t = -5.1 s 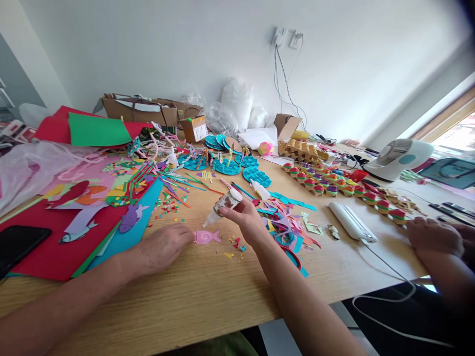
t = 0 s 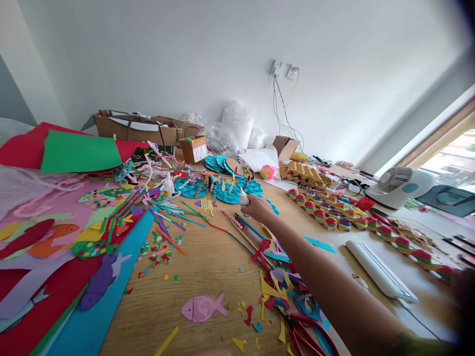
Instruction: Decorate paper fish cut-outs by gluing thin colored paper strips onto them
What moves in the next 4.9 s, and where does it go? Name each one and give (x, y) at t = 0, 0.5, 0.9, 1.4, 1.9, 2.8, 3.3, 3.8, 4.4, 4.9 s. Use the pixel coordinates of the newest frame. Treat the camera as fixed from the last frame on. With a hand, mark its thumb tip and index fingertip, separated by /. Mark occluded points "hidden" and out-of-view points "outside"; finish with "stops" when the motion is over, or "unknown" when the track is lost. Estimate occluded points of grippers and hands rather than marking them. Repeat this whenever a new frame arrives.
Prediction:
small white glue bottle: (244, 199) (245, 205) (246, 209) (246, 216) stops
long green paper strip: hidden hidden hidden hidden hidden (206, 229) (221, 322) outside outside outside

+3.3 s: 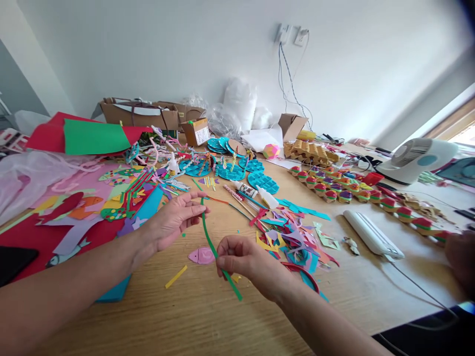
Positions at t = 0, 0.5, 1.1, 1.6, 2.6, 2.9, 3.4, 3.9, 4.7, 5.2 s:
long green paper strip: (217, 255) (216, 284) (244, 308) (253, 316) (213, 317) (211, 318) (208, 319) (207, 320) stops
left hand: (206, 207)/(207, 195) (220, 243)/(215, 232) (192, 244)/(193, 246) (174, 260)/(195, 255) (181, 249)/(200, 250) (178, 253)/(201, 253) (183, 254)/(202, 255) (190, 255)/(205, 258) stops
right hand: (213, 263)/(219, 262) (233, 263)/(228, 260) (240, 268)/(232, 267) (239, 266)/(239, 271) (215, 284)/(202, 291) (213, 283)/(201, 290) (210, 284)/(199, 290) (208, 283)/(199, 290) (205, 281)/(201, 292) (203, 280)/(201, 292)

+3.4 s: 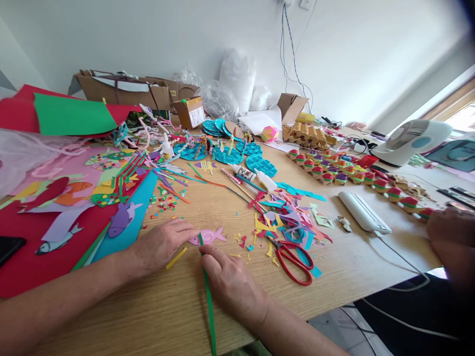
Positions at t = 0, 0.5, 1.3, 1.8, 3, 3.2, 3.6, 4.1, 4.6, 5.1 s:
left hand: (182, 237)/(202, 237) (189, 238)/(204, 240) (189, 238)/(201, 240) (187, 237)/(201, 239) (188, 244)/(203, 245) (189, 245)/(204, 246) (188, 244)/(204, 246) (190, 248)/(201, 251) stops
right hand: (210, 263)/(200, 269) (209, 263)/(200, 269) (206, 261)/(201, 271) (204, 260)/(202, 271) (201, 267)/(199, 274) (199, 269)/(197, 272) (199, 269)/(198, 273) (199, 269)/(198, 274) (200, 270)/(198, 272) (207, 264)/(203, 269)

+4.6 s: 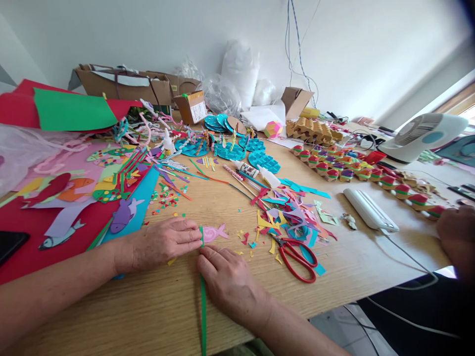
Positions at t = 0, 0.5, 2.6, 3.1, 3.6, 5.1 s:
long green paper strip: (204, 295) (217, 298) (223, 206) stops
right hand: (202, 266)/(200, 268) (209, 261)/(205, 266) (182, 181)/(184, 175) unknown

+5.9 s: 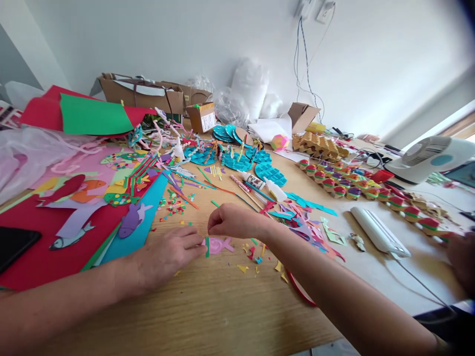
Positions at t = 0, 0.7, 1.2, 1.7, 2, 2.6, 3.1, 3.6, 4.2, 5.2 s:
short purple paper strip: hidden hidden hidden hidden hidden (202, 189) (222, 229) (217, 252) (211, 253) (211, 253)
left hand: (197, 253)/(208, 256) (198, 262)/(207, 263) (189, 256)/(204, 256) (200, 265)/(212, 270) (193, 260)/(213, 265) (199, 194)/(204, 196) (221, 212)/(219, 216) (223, 233)/(215, 239) (213, 234)/(208, 238) (211, 234)/(208, 237)
right hand: (214, 231)/(210, 235) (212, 232)/(208, 236) (197, 189)/(196, 188) unknown

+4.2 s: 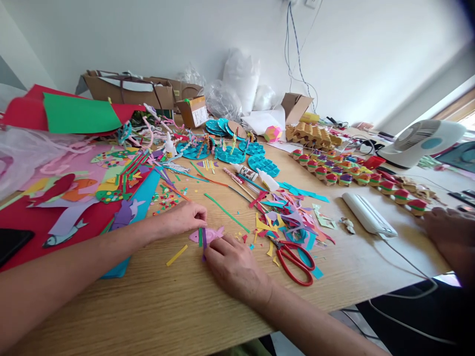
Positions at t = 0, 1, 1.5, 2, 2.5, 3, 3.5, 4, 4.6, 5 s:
left hand: (205, 225)/(201, 229) (204, 225)/(201, 228) (203, 225)/(201, 228) (203, 226)/(201, 229) (203, 225)/(200, 228) (204, 225)/(201, 228) (203, 225)/(201, 228) (203, 225)/(201, 228) (197, 220)/(200, 227) (192, 246)/(208, 246)

